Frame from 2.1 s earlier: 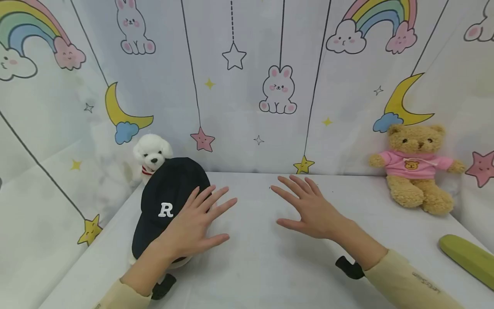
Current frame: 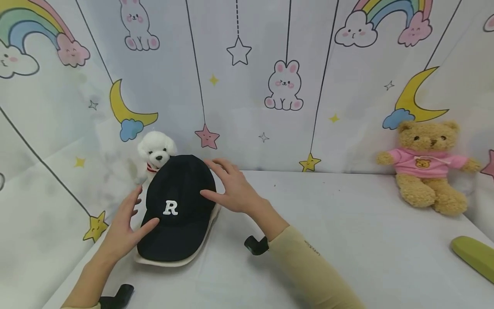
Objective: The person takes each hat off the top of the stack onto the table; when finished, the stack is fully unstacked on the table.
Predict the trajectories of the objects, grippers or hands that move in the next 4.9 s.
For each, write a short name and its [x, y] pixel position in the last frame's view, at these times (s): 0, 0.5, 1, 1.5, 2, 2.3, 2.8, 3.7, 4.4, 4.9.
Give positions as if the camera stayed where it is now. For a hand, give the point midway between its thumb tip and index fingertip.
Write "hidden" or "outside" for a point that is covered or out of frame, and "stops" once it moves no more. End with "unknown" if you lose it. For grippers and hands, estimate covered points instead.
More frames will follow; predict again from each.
black cap with white R: [178, 207] [178, 207] [176, 207] [176, 207] [175, 207] [176, 203] [181, 198] [214, 183] [241, 178] [253, 185]
left hand: [150, 203] [149, 208] [151, 215] [151, 217] [150, 217] [149, 213] [155, 207] [188, 191] [218, 183] [231, 192]
right hand: [204, 176] [192, 174] [192, 181] [193, 184] [193, 181] [194, 177] [200, 170] [234, 156] [262, 152] [271, 161]

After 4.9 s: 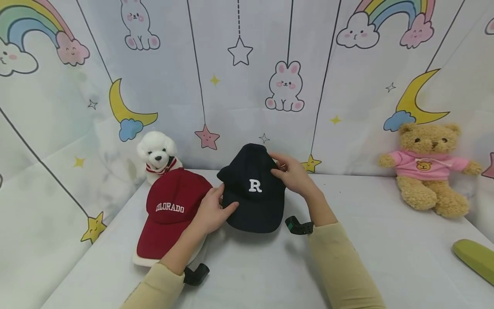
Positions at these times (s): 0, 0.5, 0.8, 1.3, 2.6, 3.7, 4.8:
black cap with white R: [253, 186] [256, 195] [256, 200] [255, 200] [255, 202] [253, 198] [249, 190]
left hand: [231, 194] [237, 202] [237, 206] [236, 209] [232, 197] [190, 200] [151, 202]
right hand: [272, 162] [272, 171] [272, 177] [271, 178] [258, 185] [252, 198] [249, 190]

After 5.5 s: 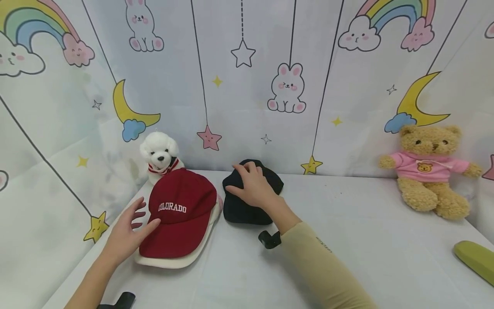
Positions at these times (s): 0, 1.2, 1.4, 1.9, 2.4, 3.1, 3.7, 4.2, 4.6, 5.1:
red COLORADO cap: [178, 212] [178, 212] [177, 212] [176, 212] [175, 209] [174, 201] [183, 193] [206, 183] [229, 178] [252, 178]
left hand: [152, 209] [153, 220] [153, 221] [155, 224] [154, 220] [152, 214] [160, 205] [183, 195] [207, 190] [233, 187]
right hand: [231, 176] [194, 187] [195, 189] [196, 190] [193, 186] [194, 177] [204, 168] [229, 160] [252, 156] [275, 155]

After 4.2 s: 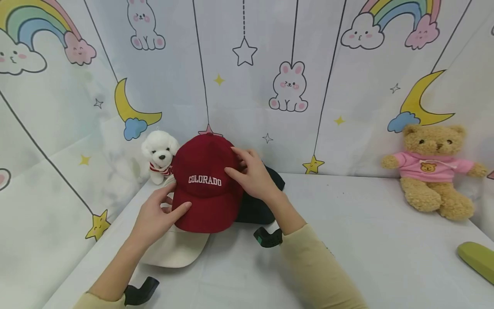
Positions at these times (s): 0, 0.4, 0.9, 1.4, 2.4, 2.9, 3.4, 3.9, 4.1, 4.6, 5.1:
red COLORADO cap: [207, 182] [230, 178] [253, 177] [275, 176] [305, 182] [312, 189] [312, 194] stops
left hand: [183, 193] [208, 189] [234, 186] [254, 186] [285, 189] [292, 198] [293, 204] [293, 208] [290, 202] [280, 194] [267, 194]
right hand: [230, 159] [253, 155] [276, 154] [297, 153] [328, 160] [333, 169] [331, 175] [331, 176] [331, 175] [316, 181] [313, 186]

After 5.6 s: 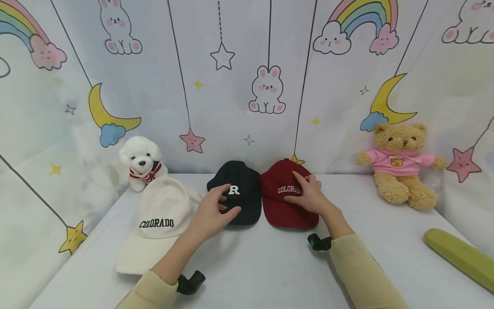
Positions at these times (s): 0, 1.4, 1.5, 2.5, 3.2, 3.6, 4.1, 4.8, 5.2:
left hand: [237, 197] [193, 204] [189, 205] [151, 211] [138, 214] [137, 219] [138, 221] [137, 224] [136, 227]
right hand: [292, 184] [265, 171] [261, 170] [233, 173] [215, 176] [205, 179] [192, 180] [179, 188] [179, 193]

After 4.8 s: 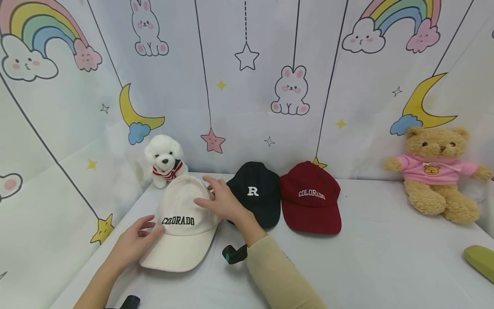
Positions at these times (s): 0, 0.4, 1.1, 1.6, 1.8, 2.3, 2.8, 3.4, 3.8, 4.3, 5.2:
cream COLORADO cap: [182, 222] [182, 222] [182, 222] [183, 220] [184, 218] [187, 213] [195, 208] [211, 201] [230, 195] [255, 187] [298, 177]
left hand: [159, 222] [158, 224] [159, 226] [160, 227] [161, 226] [163, 222] [171, 216] [188, 208] [207, 203] [231, 195] [274, 185]
right hand: [200, 188] [200, 193] [200, 194] [202, 189] [203, 187] [204, 180] [212, 174] [232, 168] [248, 163] [273, 155] [319, 144]

